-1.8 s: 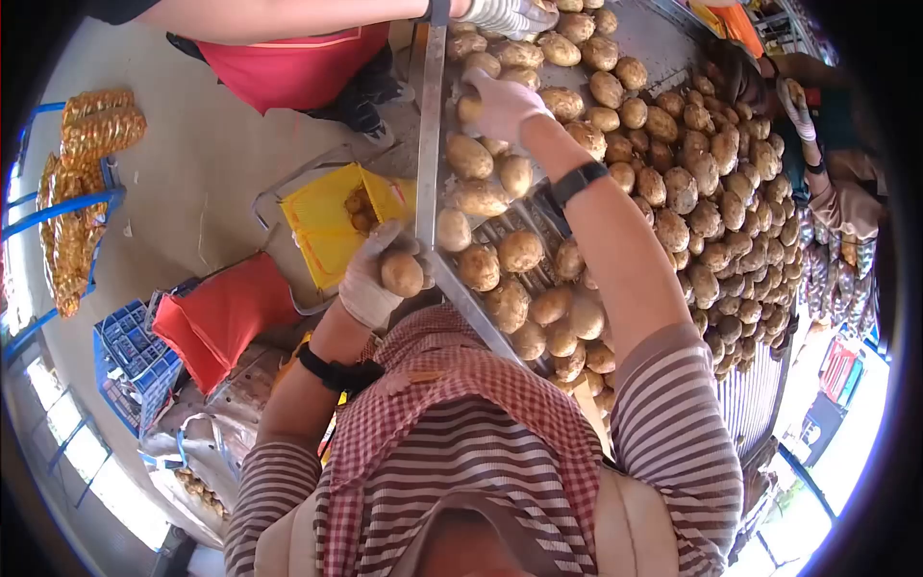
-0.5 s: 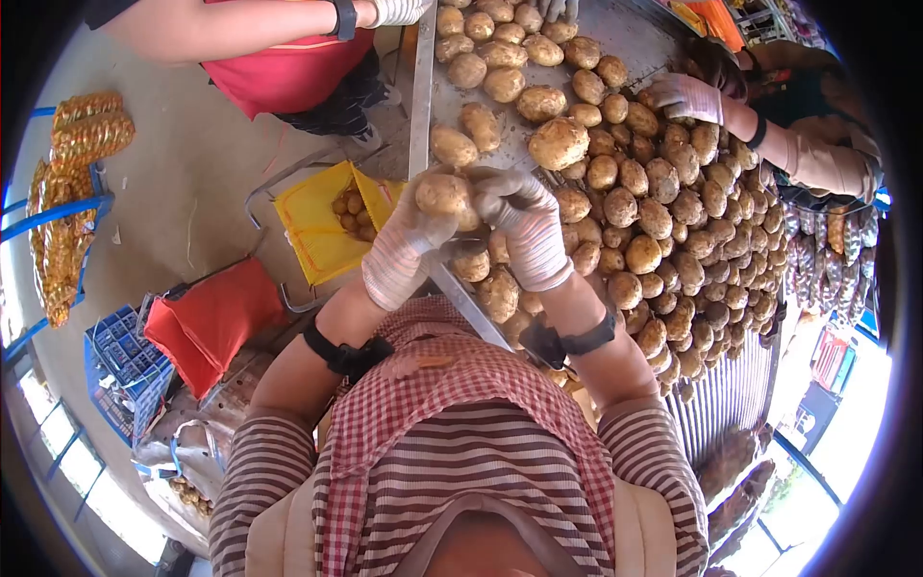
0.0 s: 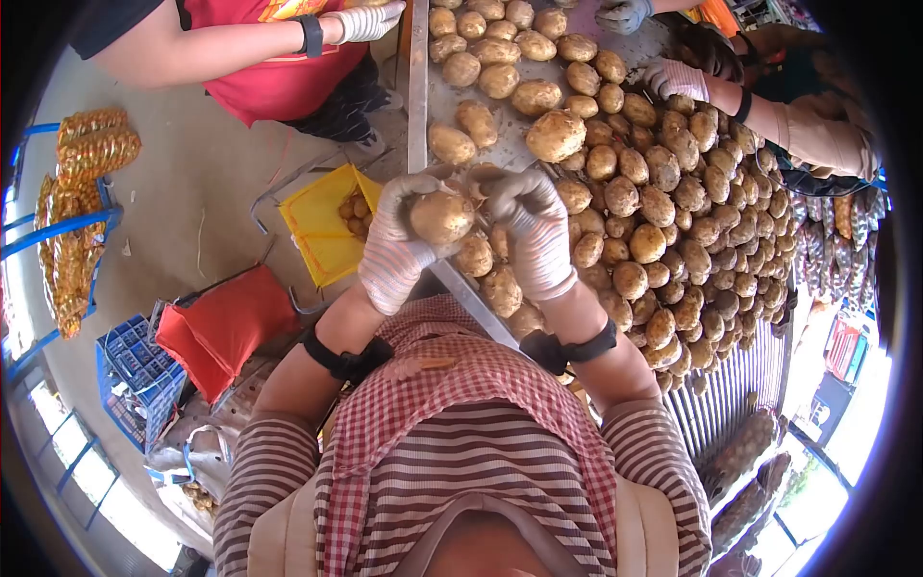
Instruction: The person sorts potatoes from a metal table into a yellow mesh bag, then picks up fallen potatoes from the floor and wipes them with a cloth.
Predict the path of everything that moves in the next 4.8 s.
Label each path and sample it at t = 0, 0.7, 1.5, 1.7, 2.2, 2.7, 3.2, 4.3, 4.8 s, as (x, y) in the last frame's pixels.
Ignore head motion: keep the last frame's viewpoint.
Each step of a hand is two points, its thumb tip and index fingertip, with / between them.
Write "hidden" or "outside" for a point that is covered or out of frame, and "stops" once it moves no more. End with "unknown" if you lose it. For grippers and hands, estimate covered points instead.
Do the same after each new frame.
oval brown potato: (451, 144) (449, 144) (573, 100) hidden hidden hidden hidden hidden hidden
oblong brown potato: (477, 123) (477, 123) (477, 123) (474, 116) (511, 139) hidden hidden hidden hidden
left hand: (470, 250)/(438, 182) (407, 221)/(388, 180) (439, 210)/(420, 168) (444, 218)/(428, 180) (447, 210)/(439, 172) (475, 291)/(506, 250) (493, 137)/(493, 114) (554, 127)/(569, 103) (549, 143)/(578, 128)
right hand: (497, 194)/(498, 190) (465, 147)/(475, 108) (580, 116)/(539, 107) (474, 125)/(490, 96) (548, 133)/(505, 137) (551, 282)/(567, 244) (590, 245)/(598, 213) (625, 160)/(616, 133) (603, 124)/(603, 109)

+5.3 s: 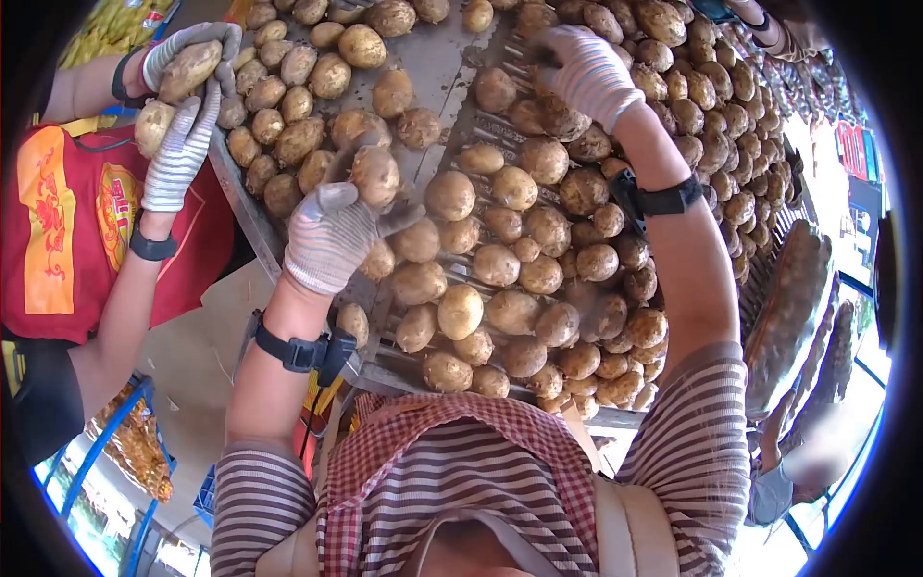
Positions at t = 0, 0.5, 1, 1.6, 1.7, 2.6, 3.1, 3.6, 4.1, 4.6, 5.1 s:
handful of knobbly potatoes: (375, 175) (406, 298) (388, 352) (373, 382) (382, 391) (353, 431) (388, 435) (317, 503) (267, 506) hidden hidden
smooth pale potato: (460, 310) (460, 310) (460, 310) (460, 310) (460, 310) (460, 310) (460, 310) (460, 310) (460, 310) (460, 310) (466, 292)
left hand: (345, 176)/(376, 142) (390, 229)/(442, 239) (364, 301)/(425, 293) (322, 348)/(388, 311) (345, 357)/(402, 335) (310, 402)/(355, 375) (328, 414)/(389, 389) (279, 497)/(292, 484) (257, 518)/(253, 506) (313, 427)/(299, 407) (473, 320)/(459, 279)
right hand: (541, 62)/(531, 41) (460, 216)/(438, 185) (497, 232)/(478, 218) (445, 158)/(448, 130) (451, 147)/(450, 119) (412, 394)/(414, 337) (434, 408)/(414, 362) (429, 399)/(422, 391) (362, 463)/(356, 452) (583, 376)/(591, 362) (518, 253)/(511, 216)

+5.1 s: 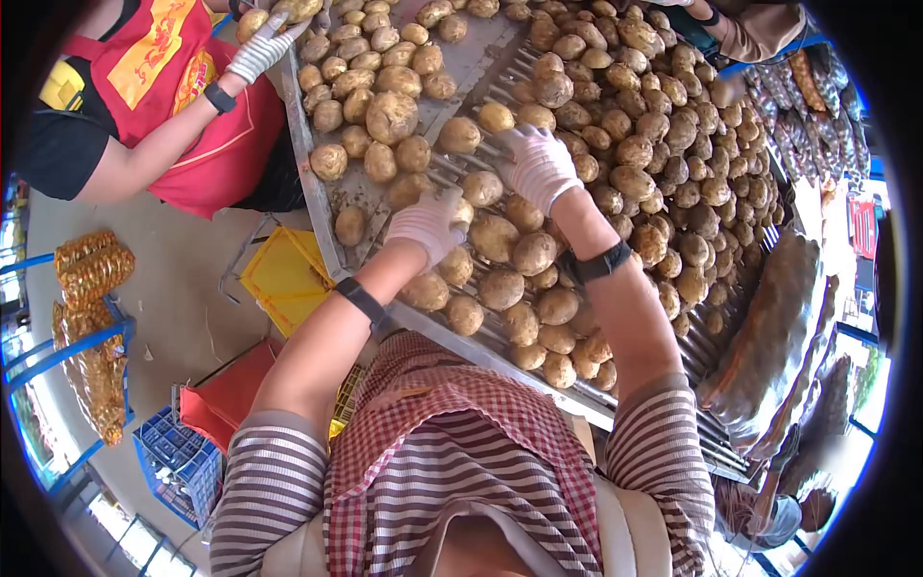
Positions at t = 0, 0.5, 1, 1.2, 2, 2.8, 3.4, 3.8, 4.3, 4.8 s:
large cracked potato: (391, 117) (391, 117) (391, 117) (391, 117) (391, 117) (373, 128) (276, 273) (274, 444) hidden hidden
smooth pale potato: (457, 211) (457, 209) (408, 186) (396, 194) (366, 209) hidden hidden hidden hidden hidden
small yellow potato: (496, 118) (476, 129) (462, 178) (421, 227) (381, 250) hidden hidden hidden hidden hidden
muddy brown potato: (495, 238) (495, 238) (495, 238) (495, 238) (434, 231) hidden hidden hidden hidden hidden
left hand: (458, 225)/(452, 187) (461, 228)/(458, 180) (377, 162)/(443, 168) (354, 178)/(421, 170) (335, 181)/(407, 176) (255, 258)/(268, 263) (234, 276)/(269, 254) (250, 454)/(257, 438) (238, 483)/(239, 472) (356, 276)/(349, 249)
right hand: (503, 165)/(501, 138) (470, 120)/(464, 116) (465, 167)/(455, 152) (446, 146)/(444, 124) (433, 182)/(419, 181) (355, 165)/(375, 99) (338, 175)/(338, 166) (319, 216)/(318, 195) (495, 108)/(498, 90) (449, 203)/(451, 180)

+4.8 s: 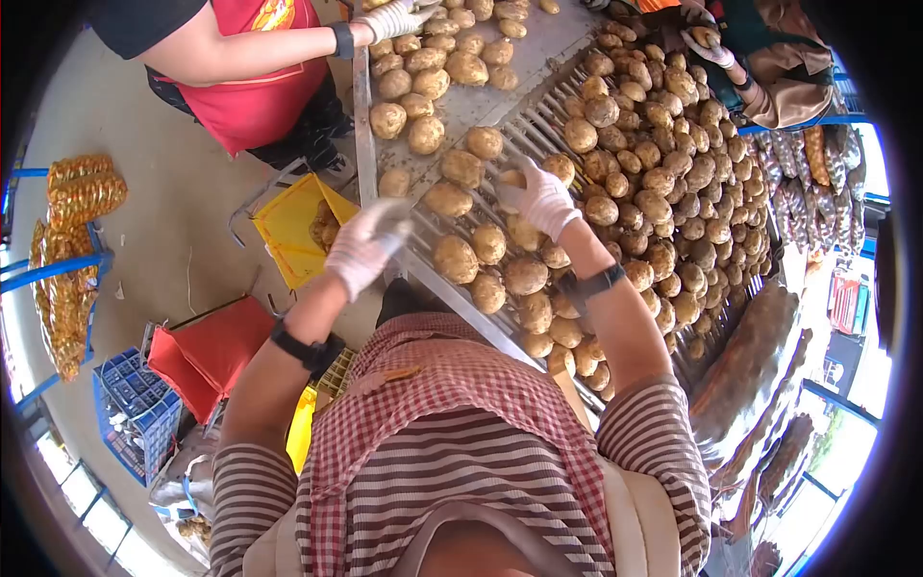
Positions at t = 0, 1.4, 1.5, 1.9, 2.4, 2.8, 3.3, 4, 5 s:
handful of three potatoes: hidden (434, 171) (448, 167) (433, 174) (327, 207) (284, 218) hidden hidden hidden
left hand: (413, 227)/(406, 202) (413, 129)/(470, 137) (416, 127)/(475, 137) (395, 134)/(462, 136) (281, 191)/(322, 165) (251, 204)/(277, 193) (385, 144)/(381, 120) (427, 143)/(447, 131) (519, 119)/(551, 143)
right hand: (504, 184)/(507, 165) (519, 131)/(481, 135) (517, 134)/(476, 148) (473, 159)/(454, 160) (549, 154)/(551, 146) (571, 108)/(593, 96) (493, 121)/(488, 103) (546, 88)/(562, 72) (524, 200)/(545, 155)

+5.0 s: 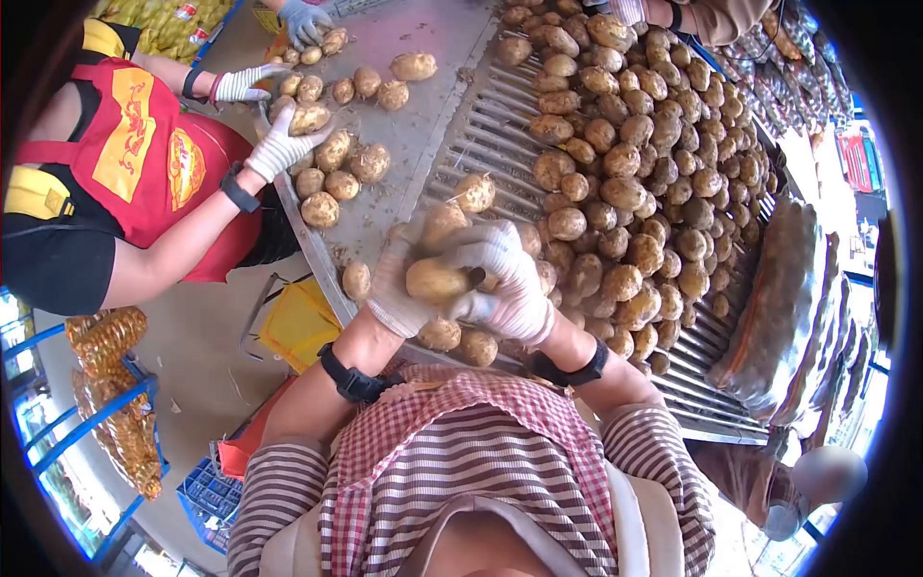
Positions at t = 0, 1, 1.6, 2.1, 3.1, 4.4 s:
pair of pale potatoes: (438, 260) (456, 386) (447, 420) (456, 402) (300, 357) hidden
left hand: (415, 213)/(462, 218) (434, 325)/(494, 341) (422, 365)/(487, 380) (426, 348)/(482, 356) (275, 340)/(291, 334) (434, 311)/(424, 285)
right hand: (446, 307)/(453, 246) (497, 315)/(478, 308) (479, 365)/(469, 328) (492, 360)/(485, 335) (626, 315)/(635, 301) (654, 359)/(669, 352)

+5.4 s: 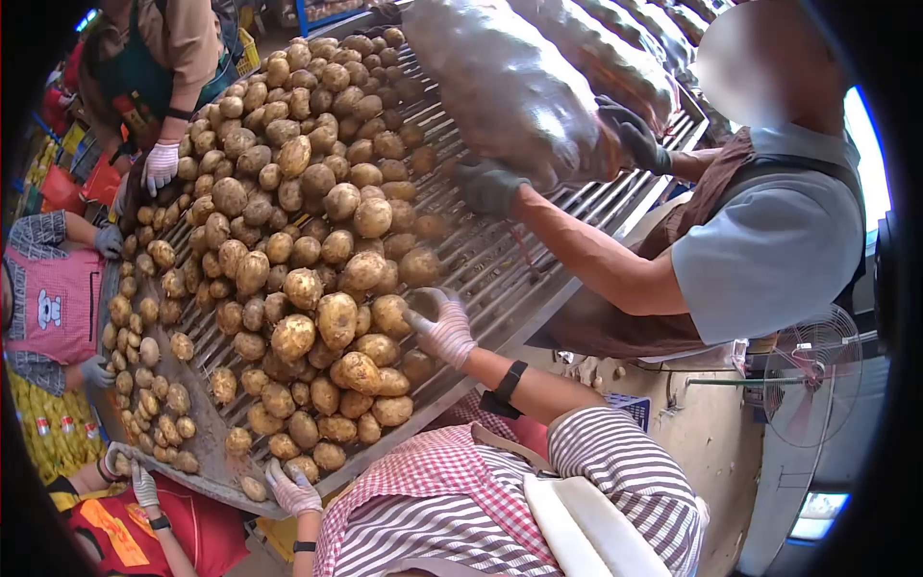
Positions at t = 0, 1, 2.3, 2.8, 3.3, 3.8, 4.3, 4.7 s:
small round potato: hidden hidden hidden hidden (308, 385) (294, 371) (287, 368) (279, 361)
oval tan potato: hidden hidden hidden hidden (210, 377) (210, 377) (215, 372) (176, 376)
left hand: (293, 464)/(273, 457) (268, 448)/(251, 431) (225, 461)/(229, 445) (263, 469)/(275, 449) (202, 404)/(188, 390) (216, 382)/(203, 362) (232, 389)/(207, 355) (200, 384)/(186, 357)
right hand: (406, 313)/(417, 291) (293, 390)/(294, 356) (263, 409)/(254, 394) (287, 467)/(263, 441) (303, 403)/(299, 375) (293, 393)/(285, 361) (286, 387)/(279, 360) (271, 378)/(274, 356)

